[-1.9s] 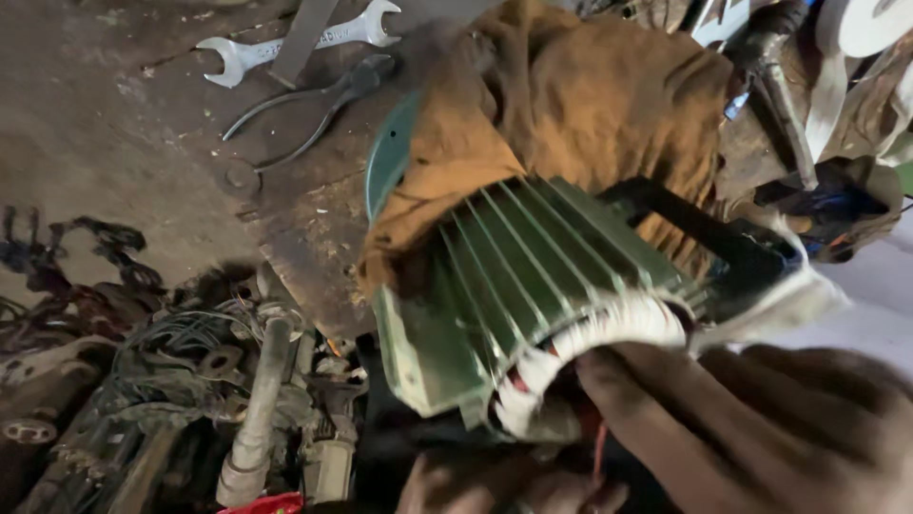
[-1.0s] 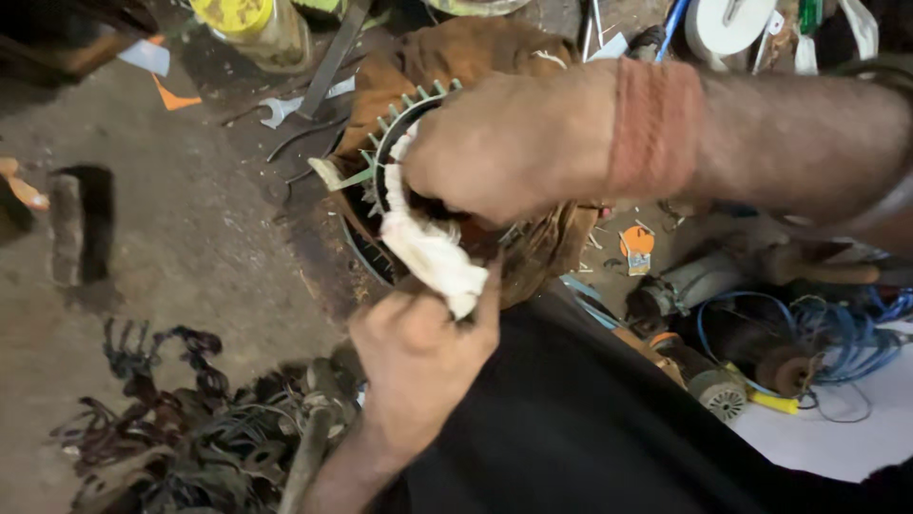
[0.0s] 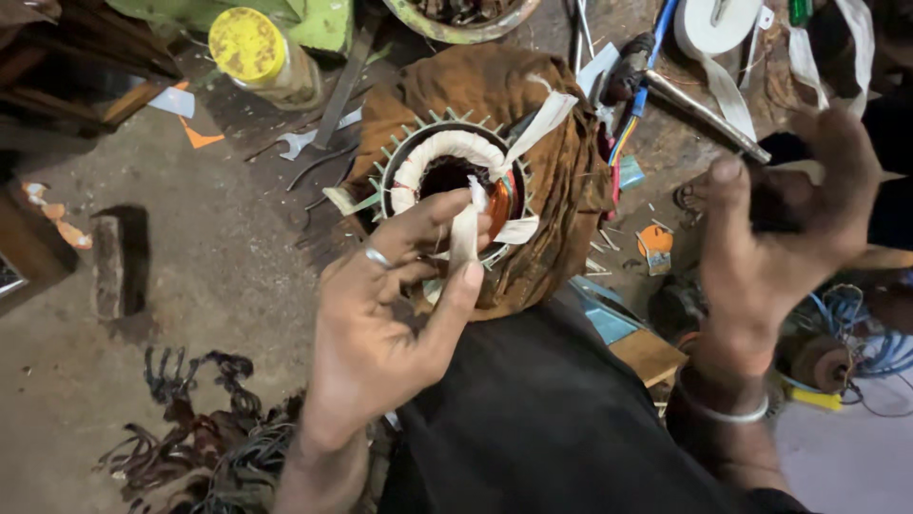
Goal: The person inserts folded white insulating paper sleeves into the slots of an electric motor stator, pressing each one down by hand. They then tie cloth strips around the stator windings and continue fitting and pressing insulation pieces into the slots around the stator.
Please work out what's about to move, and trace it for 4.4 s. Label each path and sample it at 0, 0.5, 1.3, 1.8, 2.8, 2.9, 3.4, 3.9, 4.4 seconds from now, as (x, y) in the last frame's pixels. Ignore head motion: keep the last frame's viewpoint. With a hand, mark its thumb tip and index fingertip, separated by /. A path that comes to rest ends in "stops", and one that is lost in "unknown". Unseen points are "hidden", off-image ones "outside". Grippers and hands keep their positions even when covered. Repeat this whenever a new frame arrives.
white cloth tape strip: (465, 236) (506, 242) (505, 247) (511, 248) (518, 244) (519, 238) (474, 197) (443, 180) (514, 238)
left hand: (470, 264)/(456, 194) (490, 243)/(524, 193) (494, 303)/(463, 250) (473, 290)/(457, 249) (461, 292)/(462, 270) (459, 284)/(463, 267) (466, 252)/(459, 240) (462, 272)/(457, 238) (484, 254)/(468, 224)
right hand: (736, 178)/(806, 142) (502, 281)/(502, 264) (505, 297)/(501, 278) (518, 306)/(517, 301) (513, 293)/(511, 268) (514, 277)/(513, 256) (488, 215)/(497, 189) (471, 214)/(471, 182) (536, 261)/(555, 231)

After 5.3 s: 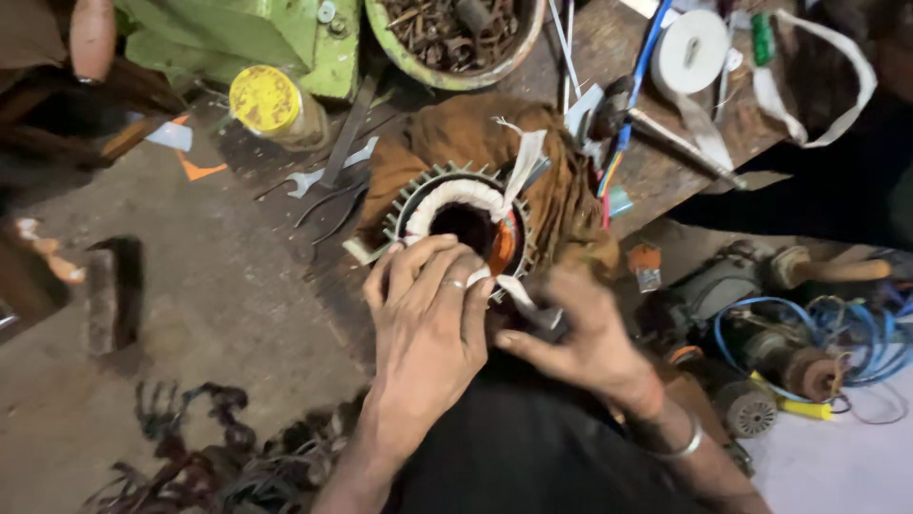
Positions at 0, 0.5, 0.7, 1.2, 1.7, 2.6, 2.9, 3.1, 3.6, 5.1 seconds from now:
white cloth tape strip: (522, 300) (518, 297) (525, 304) (521, 297) (531, 286) (523, 280) (519, 276) (519, 276) (518, 281) (543, 306)
metal-handled hammer: (659, 131) (659, 131) (659, 131) (659, 131) (659, 131) (659, 131) (659, 131) (659, 131) (659, 131) (634, 107)
left hand: (487, 280)/(477, 261) (493, 281)/(481, 260) (493, 279)/(479, 257) (492, 273)/(480, 251) (442, 319)/(412, 319) (479, 271)/(489, 261) outside (270, 331)/(239, 302) (443, 300)/(424, 290) (527, 324)/(534, 321)
right hand: (512, 334)/(533, 298) (543, 317)/(571, 346) (549, 331)/(581, 357) (550, 313)/(561, 348) (561, 308)/(549, 302) (549, 292)/(551, 315) (543, 286)/(540, 307) (540, 285)/(538, 305) (547, 297)/(546, 320) (620, 112)/(620, 80)

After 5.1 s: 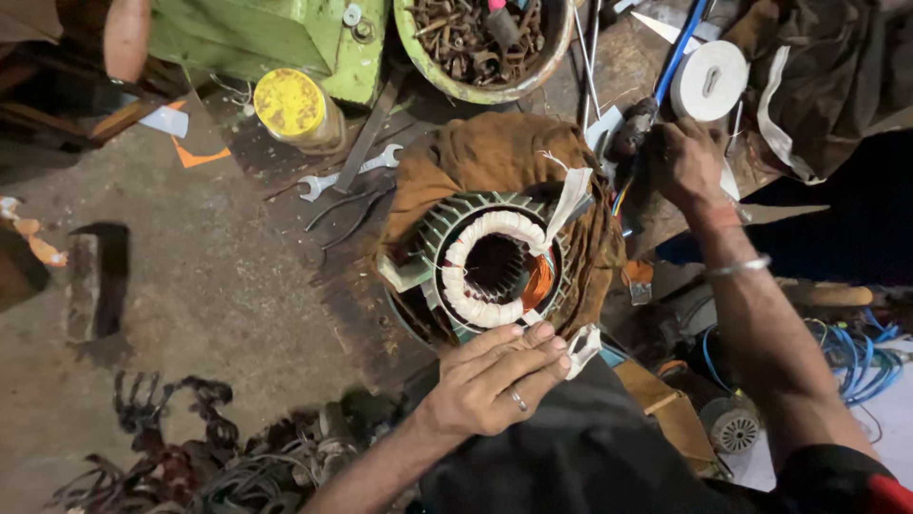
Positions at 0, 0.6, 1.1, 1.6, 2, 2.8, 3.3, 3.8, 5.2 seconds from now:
white cloth tape strip: (573, 346) (573, 337) (564, 340) (579, 341) (578, 355) (536, 354) (526, 374) (562, 402) (537, 350)
metal-handled hammer: (659, 140) (641, 254) (537, 294) (623, 227) (541, 283) (617, 173) (622, 212) stops
left hand: (555, 362)/(564, 361) (549, 368)/(560, 370) (554, 360)/(562, 362) (559, 366)/(566, 362) (545, 357)/(564, 356) (499, 352)/(511, 347) (516, 405)/(534, 390) (519, 370)/(528, 369) (503, 348)/(516, 333)
right hand: (645, 144)/(649, 113) (661, 300)/(621, 273) (585, 346)/(547, 284) (598, 293)/(572, 229) (572, 319)/(531, 269) (610, 190)/(610, 153) (530, 440)/(541, 416) (569, 434)/(590, 427) (548, 347)/(547, 337)

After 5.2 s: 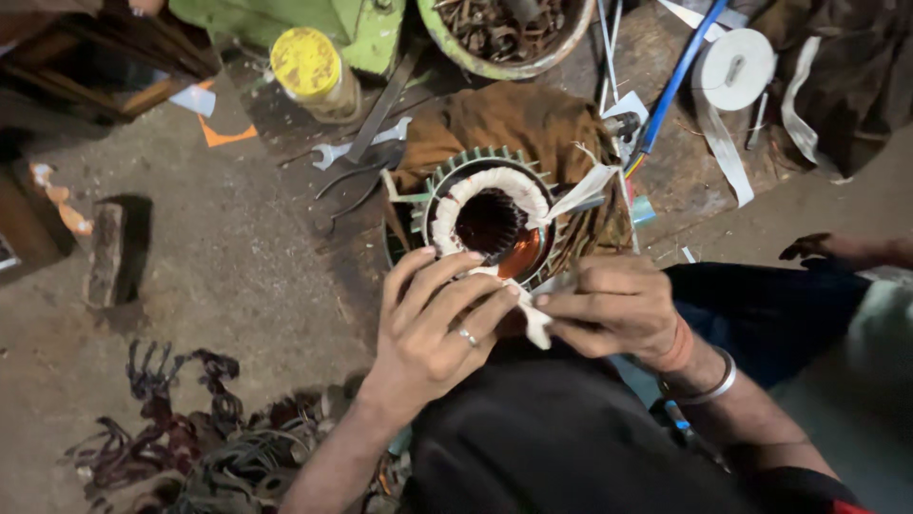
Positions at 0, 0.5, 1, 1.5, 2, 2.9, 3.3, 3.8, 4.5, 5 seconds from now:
white cloth tape strip: (531, 314) (529, 309) (529, 305) (619, 302) (638, 324) (610, 354) (670, 340) (644, 372) (721, 476) (636, 456)
copper wire lacing needle: hidden hidden hidden hidden hidden hidden (689, 337) (730, 374) (842, 475) (747, 485)
left hand: (496, 311)/(510, 293) (499, 305)/(508, 303) (508, 317)/(509, 311) (523, 317)/(539, 292) (583, 360)/(581, 314) (598, 398)/(594, 335) (636, 388)/(617, 309) (727, 433)/(680, 292) (747, 402)/(705, 272) (739, 433)/(700, 306)
right hand: (543, 314)/(541, 301) (544, 311)/(543, 318) (551, 310)/(548, 316) (702, 323)/(687, 277) (744, 283)/(718, 268) (681, 271)/(638, 266) (750, 322)/(701, 345) (735, 429)/(716, 329) (882, 488)/(751, 430) (700, 351)/(581, 331)

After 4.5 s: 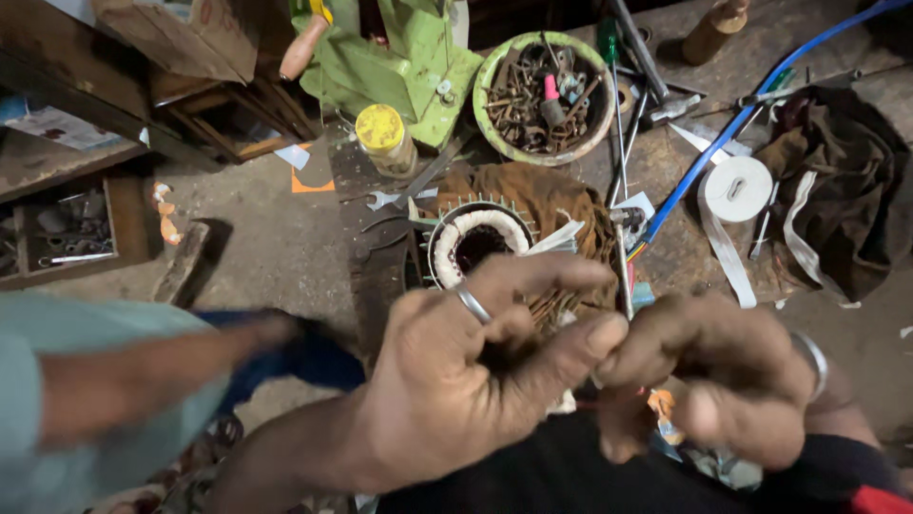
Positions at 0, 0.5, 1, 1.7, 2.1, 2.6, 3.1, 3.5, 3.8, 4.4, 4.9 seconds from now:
white cloth tape strip: (564, 400) (536, 428) (561, 398) (608, 406) (601, 394) (681, 424) (671, 416) (640, 361) (637, 328) (581, 428) (570, 419)
copper wire lacing needle: (635, 394) (645, 499) (643, 388) (588, 417) (634, 386) (686, 351) (667, 332) (653, 318) (651, 314) (737, 363) (742, 338)
left hand: (595, 354)/(579, 260) (598, 391)/(564, 275) (621, 465)/(608, 353) (555, 420)/(584, 350) (558, 402)/(533, 387) (576, 454)/(570, 411) (568, 441)/(557, 416) (579, 426)/(554, 402) (575, 437)/(571, 401) (551, 439)/(578, 382) (549, 431)/(561, 396)
right hand: (655, 400)/(585, 362) (617, 370)/(530, 347) (607, 420)/(583, 428) (613, 404)/(600, 361) (646, 404)/(627, 360) (623, 413)/(613, 376) (654, 423)/(618, 374) (639, 412)/(607, 385) (612, 436)/(608, 395) (604, 457)/(638, 418) (631, 436)/(627, 416)

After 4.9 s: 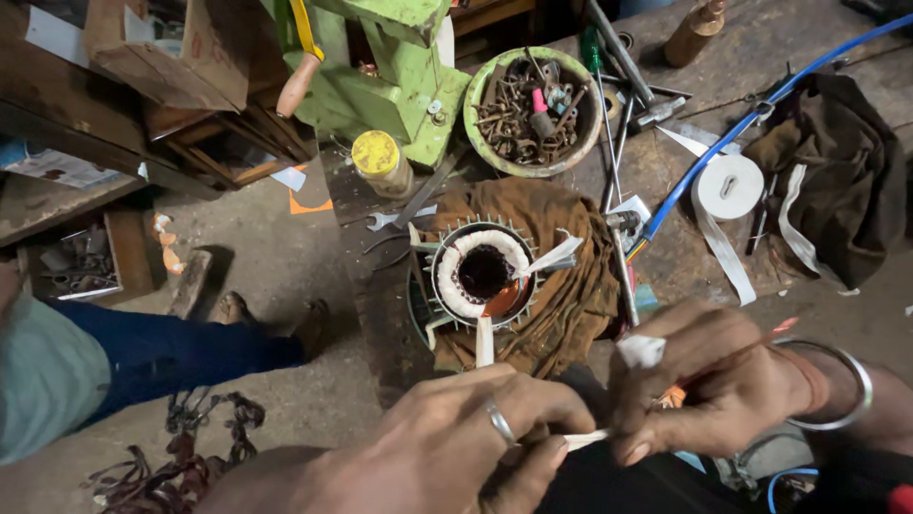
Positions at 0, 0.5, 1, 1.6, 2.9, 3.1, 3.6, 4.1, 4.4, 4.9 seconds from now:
white cloth tape strip: (582, 438) (578, 434) (476, 384) (484, 365) (488, 379) (471, 299) (485, 303) (485, 303) (485, 303) hidden
copper wire lacing needle: (742, 350) (787, 370) (628, 456) hidden hidden hidden (543, 313) hidden hidden hidden
left hand: (562, 453)/(571, 419) (562, 470)/(566, 404) (579, 478)/(557, 417) (577, 438)/(548, 446) (544, 421)/(552, 389) (484, 301)/(471, 287) (511, 357)/(495, 324) (533, 349)/(518, 322) (525, 341)/(510, 310) (518, 331)/(513, 318)
right hand: (642, 452)/(637, 431) (661, 436)/(645, 411) (629, 438)/(618, 411) (620, 474)/(598, 438) (659, 411)/(637, 384) (572, 351)/(553, 328) (578, 339)/(538, 313) (552, 326)/(536, 308) (550, 333)/(539, 312) (569, 337)/(546, 317)

